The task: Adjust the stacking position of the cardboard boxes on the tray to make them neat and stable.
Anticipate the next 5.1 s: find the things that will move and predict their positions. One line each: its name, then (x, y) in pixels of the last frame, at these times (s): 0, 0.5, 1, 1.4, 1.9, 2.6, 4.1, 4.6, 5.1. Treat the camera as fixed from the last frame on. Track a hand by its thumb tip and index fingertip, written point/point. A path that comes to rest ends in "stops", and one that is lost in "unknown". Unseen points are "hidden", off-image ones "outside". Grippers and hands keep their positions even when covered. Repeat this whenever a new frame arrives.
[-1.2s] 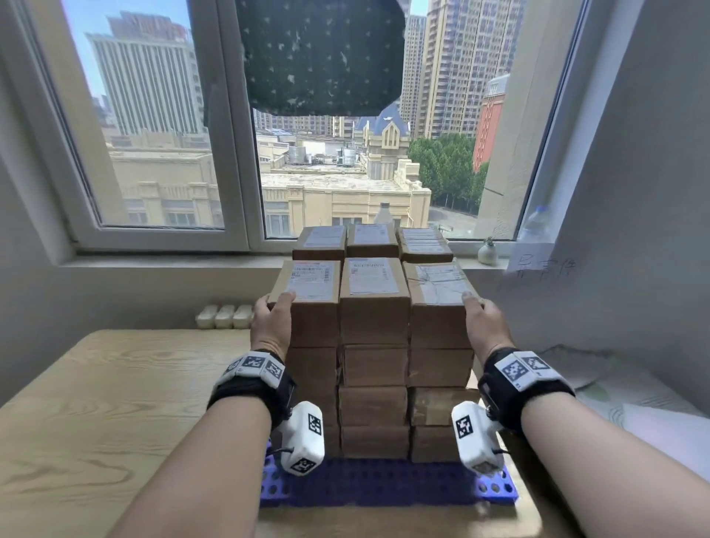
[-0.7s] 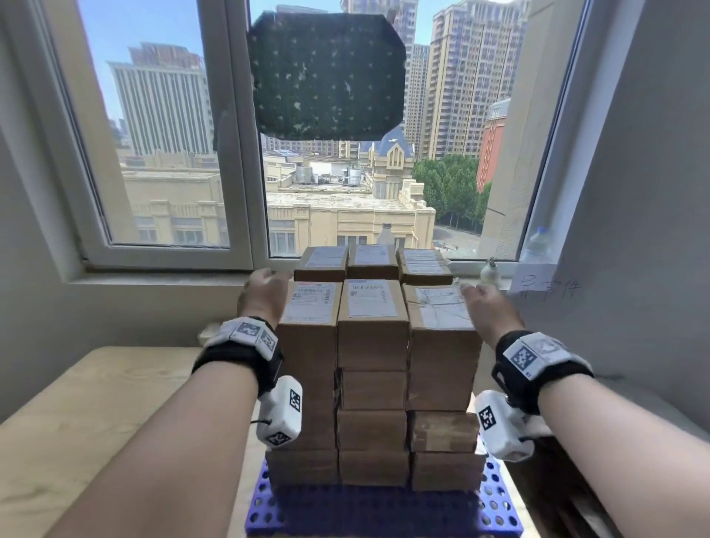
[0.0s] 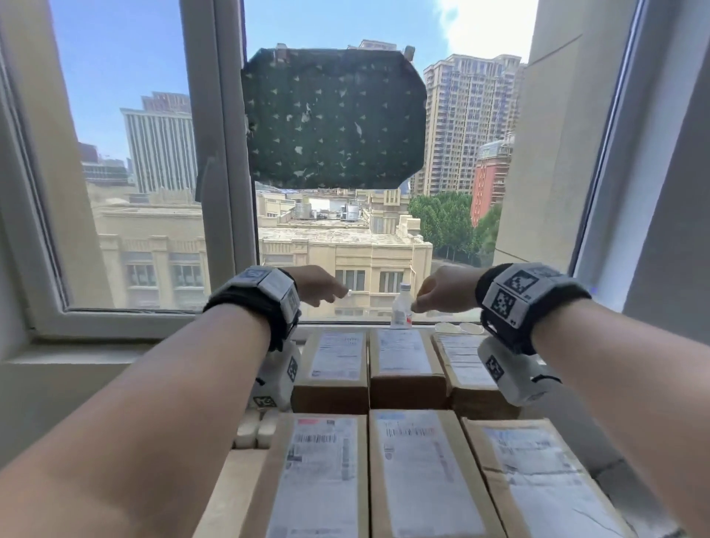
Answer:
cardboard box with white shipping label: (335, 364) (333, 360) (333, 370) (342, 384) (342, 384) (342, 384) hidden hidden hidden
cardboard box with white shipping label: (405, 359) (408, 363) (410, 374) (407, 376) (407, 376) (406, 376) (425, 380) stops
taped cardboard box with white label: (472, 366) (472, 366) (472, 366) (472, 366) (477, 369) (484, 385) (484, 392) (481, 386) (474, 377)
left hand: (341, 292)/(335, 294) (351, 329)/(342, 335) (350, 342)/(341, 349) (362, 321)/(363, 327) (401, 340)/(402, 341) (400, 345)/(402, 346) (455, 357)/(435, 355) unknown
right hand: (406, 304)/(420, 305) (370, 320)/(392, 325) (373, 340)/(395, 341) (395, 314)/(405, 316) (448, 349)/(448, 336) (448, 365)/(461, 355) (461, 360)/(473, 357) (470, 345)/(480, 347) (462, 339)/(477, 340)

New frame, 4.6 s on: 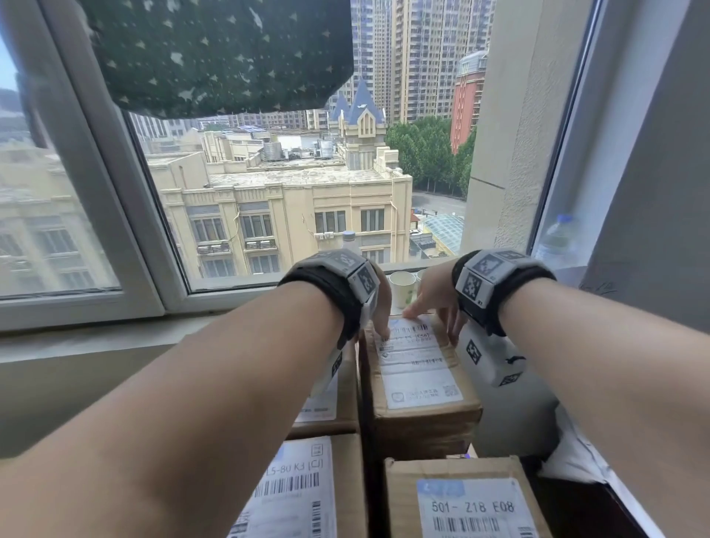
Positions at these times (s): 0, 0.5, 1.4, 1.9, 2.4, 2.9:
taped cardboard box with white label: (418, 372) (410, 361) (426, 391) stops
creased cardboard box with blue-and-white label: (468, 505) (468, 505) (468, 505) (468, 505) (459, 498) (452, 480)
right hand: (409, 315)/(424, 314) (399, 307)/(421, 305) (409, 317)/(433, 299) outside/(505, 516) outside outside

